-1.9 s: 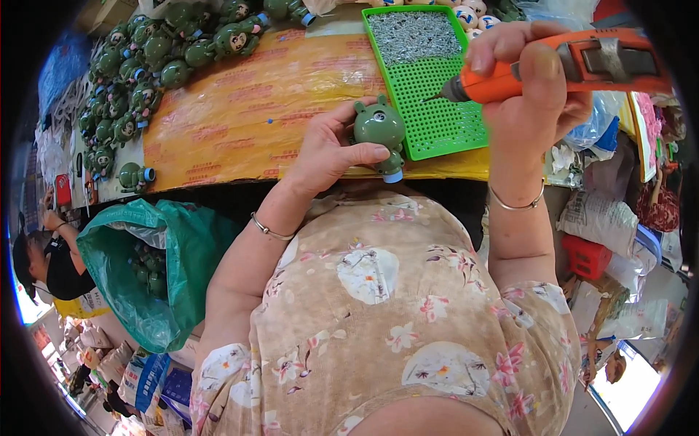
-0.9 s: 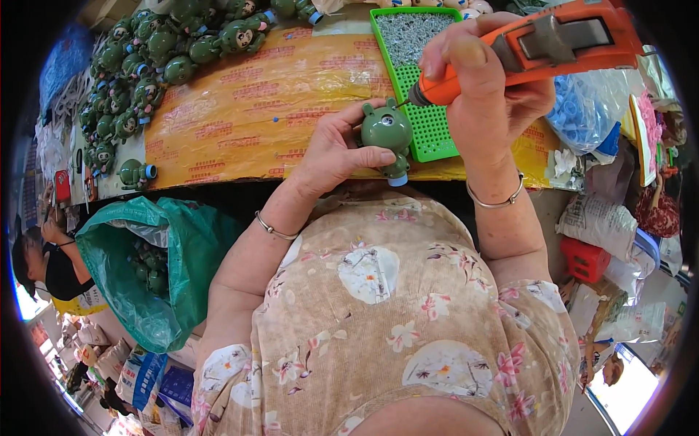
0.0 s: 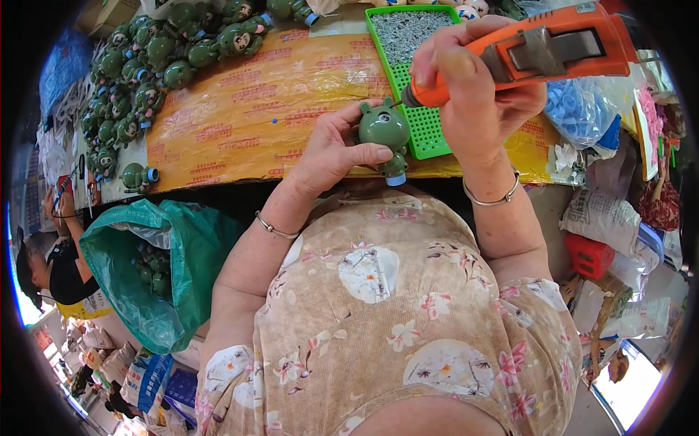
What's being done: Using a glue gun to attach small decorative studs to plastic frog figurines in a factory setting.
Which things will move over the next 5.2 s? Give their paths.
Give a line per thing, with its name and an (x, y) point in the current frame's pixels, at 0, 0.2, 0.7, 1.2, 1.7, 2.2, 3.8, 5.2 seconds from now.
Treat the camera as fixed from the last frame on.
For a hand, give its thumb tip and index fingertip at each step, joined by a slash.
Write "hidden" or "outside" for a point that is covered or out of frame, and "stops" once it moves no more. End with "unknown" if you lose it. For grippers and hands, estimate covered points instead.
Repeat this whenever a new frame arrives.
orange electric screwdriver: (522, 54) (524, 57) (528, 59) (539, 41) (543, 47) (555, 56) (546, 43) (533, 82)
green frog figurine: (384, 135) (384, 135) (387, 138) (378, 125) (383, 127) (381, 129) (372, 111) (371, 110)
left hand: (391, 152)/(389, 106) (391, 154)/(389, 107) (391, 156)/(391, 107) (385, 138)/(380, 95) (387, 137)/(383, 98) (389, 139)/(384, 99) (384, 133)/(373, 85) (381, 125)/(374, 90)
right hand: (447, 46)/(460, 28) (447, 48)/(461, 29) (457, 60)/(464, 42) (499, 14)/(510, 24) (505, 25)/(511, 30) (558, 29)/(548, 27) (509, 21)/(515, 28) (476, 86)/(482, 54)

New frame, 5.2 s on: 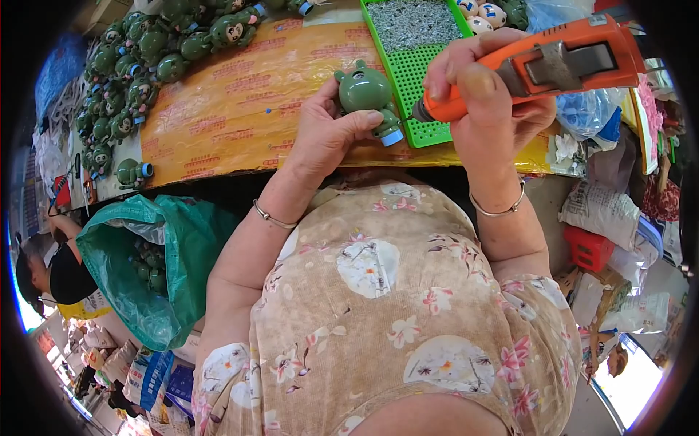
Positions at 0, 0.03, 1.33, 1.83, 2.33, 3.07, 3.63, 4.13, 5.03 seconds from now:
orange electric screwdriver: (535, 68) (536, 69) (563, 57) (542, 83) (515, 68) (537, 108) (516, 106) (503, 86) (451, 35)
green frog figurine: (367, 98) (367, 98) (361, 95) (368, 94) (371, 96) (296, 137) hidden hidden hidden
left hand: (377, 113)/(370, 78) (377, 113)/(370, 78) (374, 109)/(365, 76) (380, 107)/(370, 78) (387, 110)/(377, 83) (306, 158)/(283, 113) (92, 217)/(62, 200) (99, 163)/(93, 166) (117, 120)/(110, 126)
right hand: (475, 70)/(481, 38) (475, 69)/(480, 39) (557, 76)/(562, 72) (493, 110)/(479, 44) (429, 73)/(442, 54) (492, 123)/(501, 72) (470, 121)/(475, 78) (460, 100)/(470, 63) (409, 47)/(431, 21)

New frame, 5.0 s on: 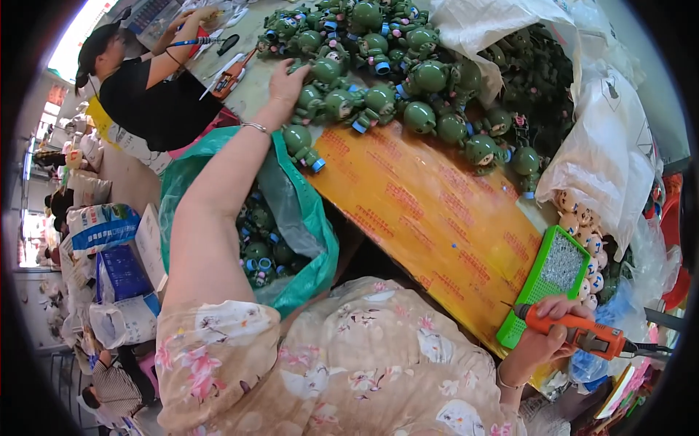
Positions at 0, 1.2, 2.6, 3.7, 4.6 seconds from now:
orange electric screwdriver: (573, 329) (567, 371) (591, 354) (566, 369) (584, 370)
green frog figurine: (300, 145) (300, 145) (458, 282) (486, 305) (490, 311)
left hand: (307, 66)/(293, 58) (492, 158)/(462, 119) (475, 334)/(498, 289) (492, 328)/(507, 295) (491, 331)/(510, 301)
right hand: (558, 322)/(574, 307) (544, 361)/(563, 349) (575, 340)/(586, 334) (551, 346)/(565, 345) (571, 369)/(592, 336)

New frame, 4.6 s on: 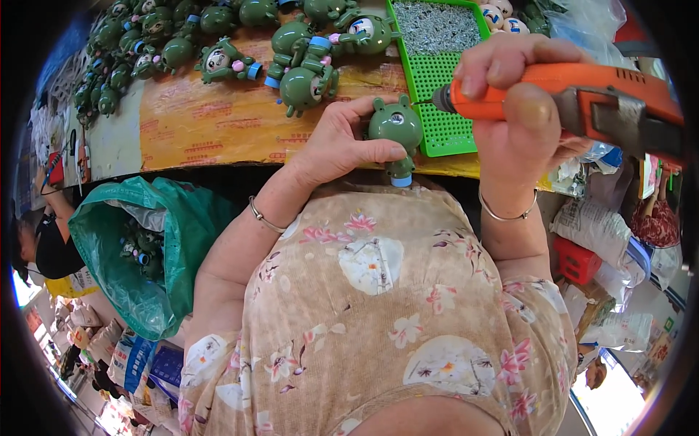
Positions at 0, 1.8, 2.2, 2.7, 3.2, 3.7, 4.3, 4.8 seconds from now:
orange electric screwdriver: (568, 100) (566, 118) (568, 126) (559, 97) (544, 74) (567, 97) (569, 119) (575, 126)
green frog figurine: (395, 133) (389, 126) (389, 126) (399, 133) (402, 135) (401, 133) (380, 105) (377, 104)
left hand: (404, 152)/(406, 105) (402, 139)/(397, 100) (400, 148)/(400, 99) (409, 154)/(409, 105) (412, 157)/(413, 110) (412, 155)/(413, 113) (396, 129)/(388, 82) (394, 129)/(383, 78)
right hand: (534, 107)/(527, 40) (515, 109)/(528, 91) (526, 111)/(533, 93) (558, 123)/(535, 34) (466, 63)/(473, 31) (531, 97)/(529, 52) (525, 107)/(537, 92) (532, 111)/(541, 95)

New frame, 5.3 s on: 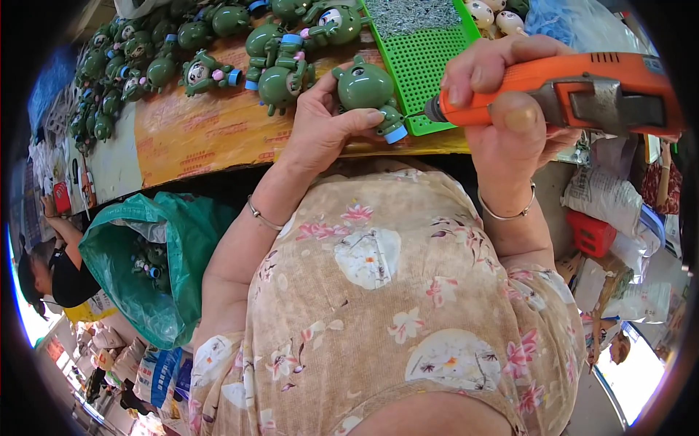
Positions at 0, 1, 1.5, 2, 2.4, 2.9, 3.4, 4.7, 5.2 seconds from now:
orange electric screwdriver: (562, 93) (557, 75) (557, 81) (566, 114) (540, 85) (532, 90) (553, 84) (549, 74) (545, 76)
green frog figurine: (367, 94) (362, 90) (362, 90) (367, 90) (369, 91) (372, 92) (107, 229) hidden hidden
green frog figurine: (282, 80) (282, 80) (282, 80) (282, 80) (282, 80) (282, 80) (282, 80) (335, 107) (368, 111)
left hand: (379, 114)/(367, 66) (374, 107)/(363, 70) (373, 107)/(362, 70) (381, 107)/(370, 70) (381, 104)/(371, 71) (385, 103)/(375, 73) (139, 227)/(90, 212) (332, 121)/(339, 80) (374, 119)/(374, 81)
right hand: (511, 110)/(516, 46) (514, 69)/(520, 51) (506, 74)/(516, 57) (535, 142)/(530, 55) (473, 118)/(468, 45) (409, 104)/(436, 74) (511, 83)/(520, 39) (491, 71)/(509, 53) (490, 74)/(504, 54)

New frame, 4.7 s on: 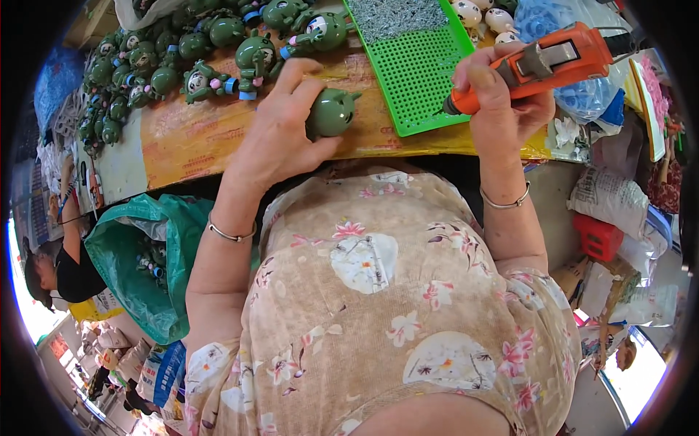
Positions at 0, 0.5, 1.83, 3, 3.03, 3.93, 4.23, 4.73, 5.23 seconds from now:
orange electric screwdriver: (535, 68) (530, 70) (508, 47) (532, 80) (533, 79) (542, 73) (542, 78) (551, 82) (470, 12)
green frog figurine: (325, 112) (357, 115) (363, 120) stops
left hand: (326, 126)/(330, 86) (363, 123)/(365, 86) (379, 140)/(379, 98) (371, 131)/(371, 85) (371, 132)/(371, 85) (376, 131)/(375, 88) (375, 131)/(374, 86) (375, 129)/(375, 87) (385, 136)/(384, 91)
right hand: (476, 69)/(493, 49) (474, 72)/(487, 50) (385, 50)/(404, 30) (471, 79)/(485, 63) (471, 79)/(484, 62) (488, 71)/(497, 53) (492, 77)/(501, 57) (498, 74)/(507, 53) (437, 39)/outside

